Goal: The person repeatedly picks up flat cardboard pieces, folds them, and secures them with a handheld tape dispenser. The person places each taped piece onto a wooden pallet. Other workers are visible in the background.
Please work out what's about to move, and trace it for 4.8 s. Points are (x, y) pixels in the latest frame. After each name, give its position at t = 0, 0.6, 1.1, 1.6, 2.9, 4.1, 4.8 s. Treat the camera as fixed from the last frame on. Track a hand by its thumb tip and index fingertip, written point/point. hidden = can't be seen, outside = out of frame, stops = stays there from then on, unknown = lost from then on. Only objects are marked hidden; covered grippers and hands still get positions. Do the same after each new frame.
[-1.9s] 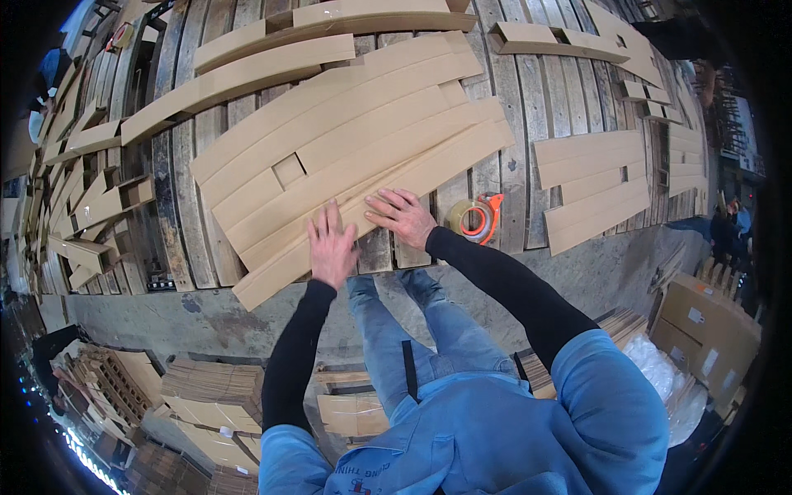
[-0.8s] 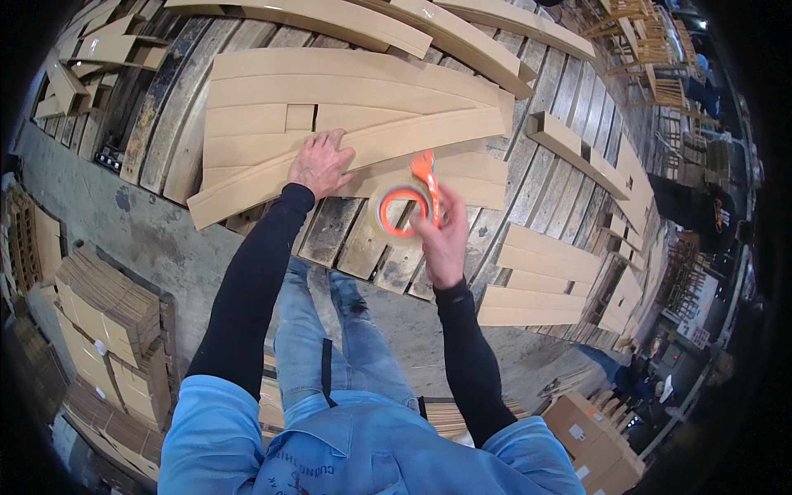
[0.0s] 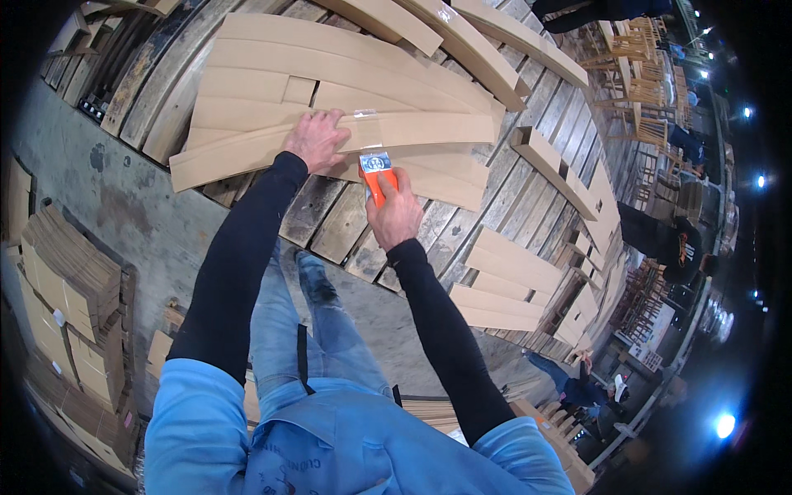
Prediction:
orange tape dispenser: (377, 177) (366, 166) (370, 183) (373, 171) (371, 147) (404, 337) (429, 295)
creased cardboard piece: (340, 134) (338, 152) (331, 146) (337, 148) (332, 148) (161, 24) hidden
creased cardboard piece: (346, 89) (346, 89) (346, 89) (346, 89) (346, 89) (346, 89) (380, 100)
left hand: (336, 158)/(338, 139) (334, 165)/(344, 138) (332, 166)/(331, 139) (334, 169)/(337, 142) (352, 147)/(351, 132) outside (227, 127)/(200, 122)
right hand: (372, 196)/(380, 176) (362, 187)/(369, 163) (365, 208)/(370, 185) (364, 195)/(369, 169) (357, 175)/(362, 171) (402, 342)/(409, 334) (427, 297)/(429, 293)

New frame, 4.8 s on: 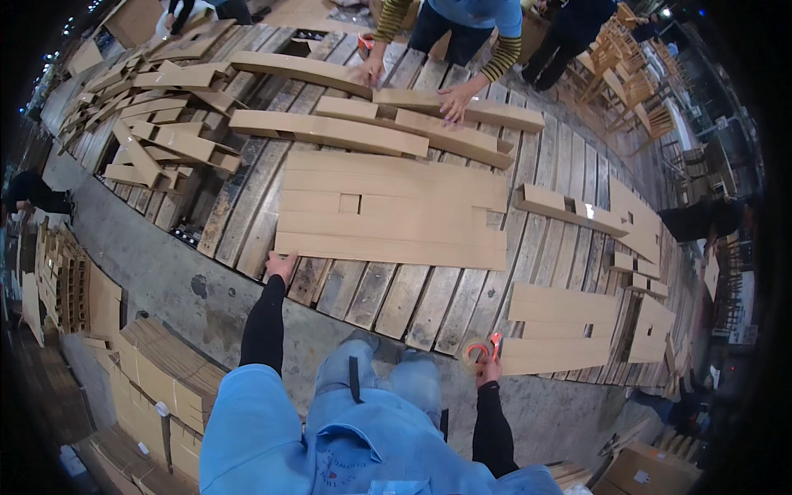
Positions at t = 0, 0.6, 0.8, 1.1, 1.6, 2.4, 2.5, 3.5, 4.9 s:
orange tape dispenser: (483, 353) (477, 322) (471, 323) (471, 323) (471, 323) (471, 323) (471, 323) (471, 323) (424, 251)
creased cardboard piece: (394, 210) (386, 218) (391, 237) (378, 246) (377, 279) (374, 251) (376, 246) (391, 255) (388, 259)
left hand: (293, 252)/(271, 250) (281, 268)/(268, 268) (280, 302)/(280, 302) (259, 315)/(258, 315) (347, 318)/(342, 310) (357, 286)/(357, 284) (357, 282)/(357, 280) (372, 301)/(372, 299) (393, 275)/(383, 261)
right hand: (483, 356)/(484, 352) (476, 319)/(496, 303) (437, 304)/(442, 272) (423, 278)/(416, 259) (411, 309)/(414, 298) (422, 269)/(403, 253) (421, 264)/(403, 248) (425, 264)/(407, 244) (434, 267)/(435, 244)

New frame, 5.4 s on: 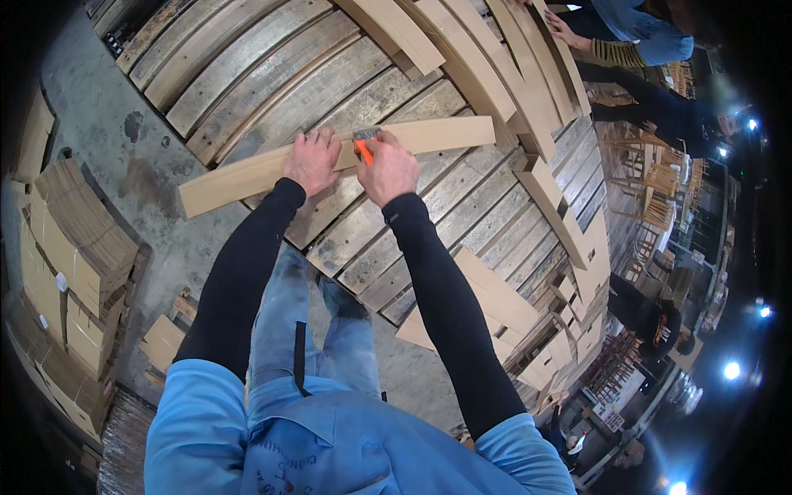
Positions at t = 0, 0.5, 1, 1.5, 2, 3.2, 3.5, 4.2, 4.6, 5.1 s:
orange tape dispenser: (366, 148) (376, 182) (363, 160) (379, 197) (377, 168) (405, 277) (420, 349) (408, 364) (408, 386) (426, 385)
creased cardboard piece: (337, 151) (338, 146) (340, 163) (337, 161) (339, 155) (341, 153) (337, 235) (404, 130) stops
left hand: (337, 172)/(331, 144) (341, 161)/(358, 144) (348, 180)/(340, 149) (340, 181)/(336, 155) (350, 173)/(349, 147) (362, 161)/(366, 152) (349, 249)/(364, 238) (340, 285)/(338, 257) (348, 314)/(335, 285) (398, 304)/(384, 295)
right hand: (366, 161)/(368, 148) (370, 202)/(377, 179) (363, 179)/(366, 164) (379, 221)/(379, 197) (375, 192)/(377, 169) (405, 280)/(406, 261) (420, 354)/(427, 340) (415, 366)/(415, 363) (411, 398)/(410, 384) (430, 390)/(430, 382)

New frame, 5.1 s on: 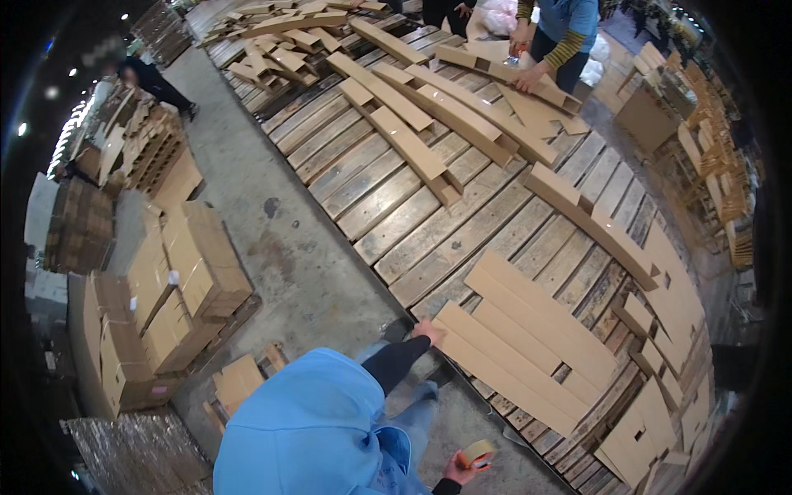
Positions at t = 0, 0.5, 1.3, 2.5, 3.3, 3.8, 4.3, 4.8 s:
orange tape dispenser: (476, 457) (554, 419) (563, 414) (563, 414) (563, 414) (563, 414) (559, 415) (574, 408)
creased cardboard piece: (522, 340) (490, 311) (494, 310) (499, 317) (489, 317) (489, 343) (504, 322) (501, 317)
left hand: (440, 331)/(429, 324) (361, 279)/(355, 280) (381, 312)/(368, 305) (446, 357)/(449, 346) (456, 344)/(455, 339) (463, 356)/(471, 349) (480, 334)/(485, 329) (482, 333)/(485, 325)
right hand: (477, 460)/(481, 452) (561, 422)/(567, 419) (556, 366)/(569, 365) (513, 358)/(519, 352) (499, 344)/(497, 330) (490, 361)/(489, 350) (564, 410)/(569, 413) (573, 411)/(581, 403)

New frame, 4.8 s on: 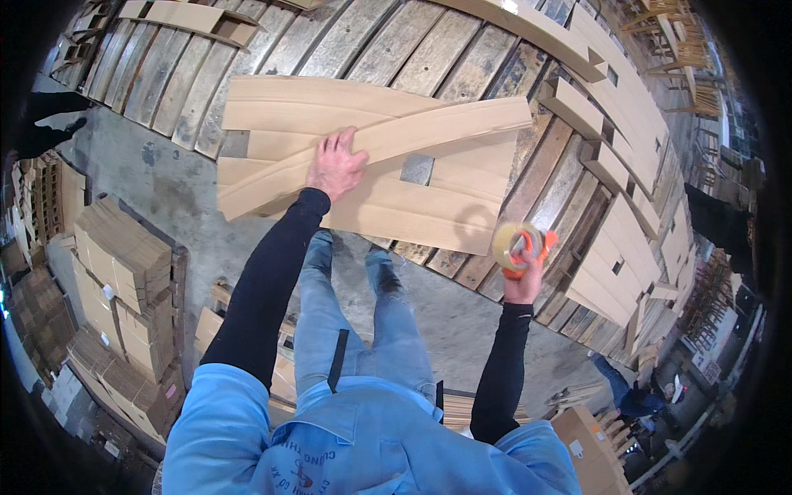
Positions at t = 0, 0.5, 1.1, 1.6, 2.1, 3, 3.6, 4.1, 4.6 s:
orange tape dispenser: (522, 247) (393, 132) (404, 177) (404, 173) (387, 165) (390, 168) (391, 167) (383, 161) (373, 149)
creased cardboard piece: (371, 144) (364, 150) (366, 150) (368, 157) (366, 171) (355, 151) (346, 132) (345, 133) (341, 128)
left hand: (359, 171)/(358, 160) (361, 170)/(361, 158) (366, 165)/(367, 154) (381, 171)/(387, 149) (377, 194)/(367, 171) (363, 160)/(359, 144) (359, 139)/(350, 117) (381, 134)/(363, 105) (380, 121)/(365, 99)
right hand: (521, 252)/(530, 239) (394, 143)/(398, 126) (397, 199)/(401, 177) (400, 196)/(403, 173) (389, 186)/(387, 165) (389, 189)/(390, 167) (392, 187)/(392, 164) (387, 177)/(387, 157) (377, 168)/(381, 153)

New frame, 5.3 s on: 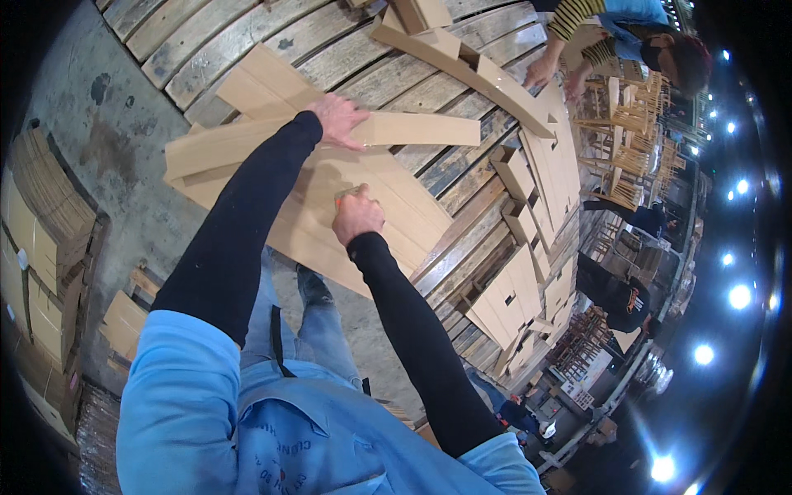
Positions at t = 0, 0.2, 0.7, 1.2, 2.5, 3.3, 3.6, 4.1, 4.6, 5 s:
orange tape dispenser: (353, 198) (354, 250) (368, 312) (418, 302) (446, 282) (446, 282) (446, 282) (446, 282) (438, 268) (453, 248)
creased cardboard piece: (324, 129) (321, 128) (324, 129) outside hidden hidden hidden hidden hidden hidden
creased cardboard piece: (316, 179) (316, 179) (316, 179) (316, 179) (315, 193) (326, 200) (314, 205) (353, 195) (354, 186) (354, 187)
left hand: (358, 147)/(354, 116) (361, 147)/(360, 114) (357, 146)/(355, 124) (284, 25)/outside (306, 252)/(304, 245) (315, 224)/(318, 221) (310, 244)/(315, 235) (365, 225)/(365, 208) (364, 221)/(363, 203) (365, 222)/(363, 201)
right hand: (346, 212)/(347, 203) (355, 251)/(359, 235) (364, 309)/(372, 297) (417, 300)/(424, 291) (358, 260)/(356, 257) (357, 246)/(362, 216) (366, 247)/(354, 229) (457, 258)/(480, 257) (437, 271)/(440, 264) (449, 244)/(458, 227)

